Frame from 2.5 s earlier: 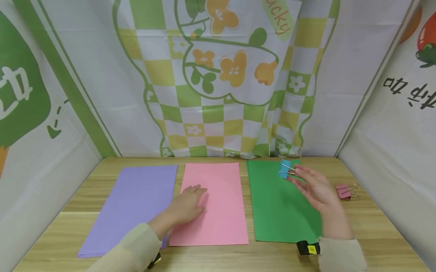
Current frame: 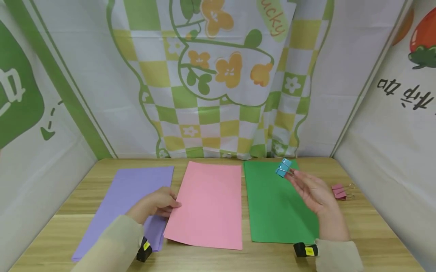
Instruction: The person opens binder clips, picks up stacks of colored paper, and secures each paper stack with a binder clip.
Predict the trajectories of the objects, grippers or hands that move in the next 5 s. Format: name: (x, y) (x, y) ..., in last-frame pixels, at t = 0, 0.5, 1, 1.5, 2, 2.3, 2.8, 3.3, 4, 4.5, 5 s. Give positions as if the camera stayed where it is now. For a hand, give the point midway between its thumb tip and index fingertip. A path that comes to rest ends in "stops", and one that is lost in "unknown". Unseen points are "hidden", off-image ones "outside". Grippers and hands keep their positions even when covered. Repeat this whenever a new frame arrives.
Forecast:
pink paper stack: (209, 203) (207, 201) (203, 196) (203, 193) (204, 183) (207, 181) (213, 175) (215, 174) (216, 174) (218, 175) (219, 177)
blue binder clip: (283, 168) (279, 167) (282, 166) (283, 164) (278, 171) (278, 170) (274, 168) (267, 171) (257, 177) stops
left hand: (176, 203) (175, 200) (170, 200) (169, 197) (169, 190) (170, 187) (174, 184) (177, 183) (178, 184) (179, 185) (181, 180)
right hand: (285, 171) (280, 172) (281, 167) (282, 167) (280, 167) (281, 166) (277, 164) (270, 166) (261, 171) (256, 170) (258, 169)

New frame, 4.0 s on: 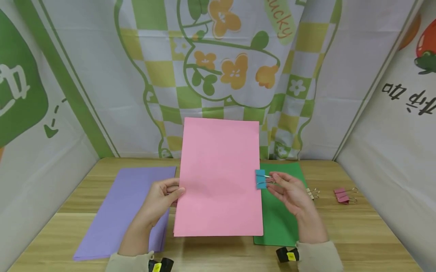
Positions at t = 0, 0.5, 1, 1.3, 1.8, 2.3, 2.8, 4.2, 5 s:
pink paper stack: (220, 175) (222, 176) (223, 178) (223, 180) (218, 183) (212, 187) (208, 190) (208, 199) (209, 200)
blue binder clip: (261, 179) (257, 178) (260, 178) (258, 180) (252, 182) (245, 184) (238, 188) (236, 197) (237, 196)
left hand: (182, 185) (183, 186) (184, 181) (183, 180) (180, 181) (174, 181) (173, 184) (176, 189) (177, 191)
right hand: (265, 173) (260, 172) (262, 171) (261, 173) (253, 175) (246, 178) (239, 181) (233, 191) (238, 192)

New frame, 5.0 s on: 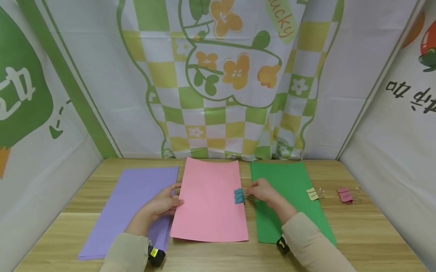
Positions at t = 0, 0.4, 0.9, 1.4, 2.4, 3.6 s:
left hand: (180, 191) (181, 193) (177, 195) (173, 197) (167, 199) (162, 212)
right hand: (240, 192) (242, 192) (242, 191) (245, 190) (266, 178) (302, 171)

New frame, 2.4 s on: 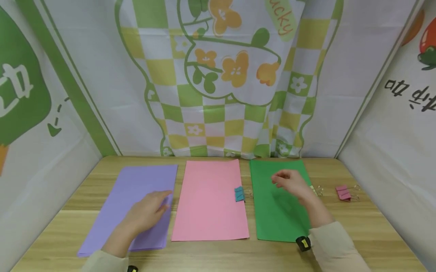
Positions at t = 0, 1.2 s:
left hand: (166, 197) (161, 210)
right hand: (264, 176) (300, 169)

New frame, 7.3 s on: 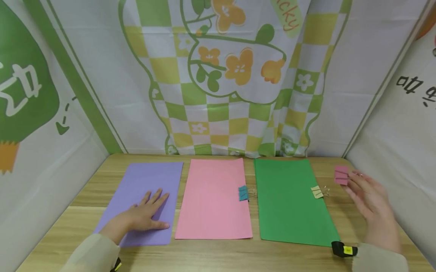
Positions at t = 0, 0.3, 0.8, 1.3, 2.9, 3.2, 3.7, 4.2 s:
pink binder clip: hidden hidden (330, 171) (326, 170) (317, 172) stops
left hand: (164, 207) (162, 204) (154, 194) (145, 190) (131, 194) (130, 193) stops

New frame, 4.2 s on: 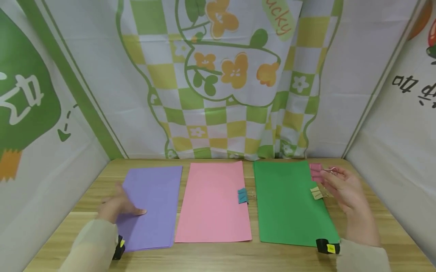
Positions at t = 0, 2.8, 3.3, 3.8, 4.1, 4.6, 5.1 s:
purple paper stack: (145, 206) hidden hidden (143, 181) (147, 173) (152, 168) (160, 158)
right hand: (315, 170) (324, 172) (324, 172) (322, 171) (320, 169) (318, 171) (308, 172)

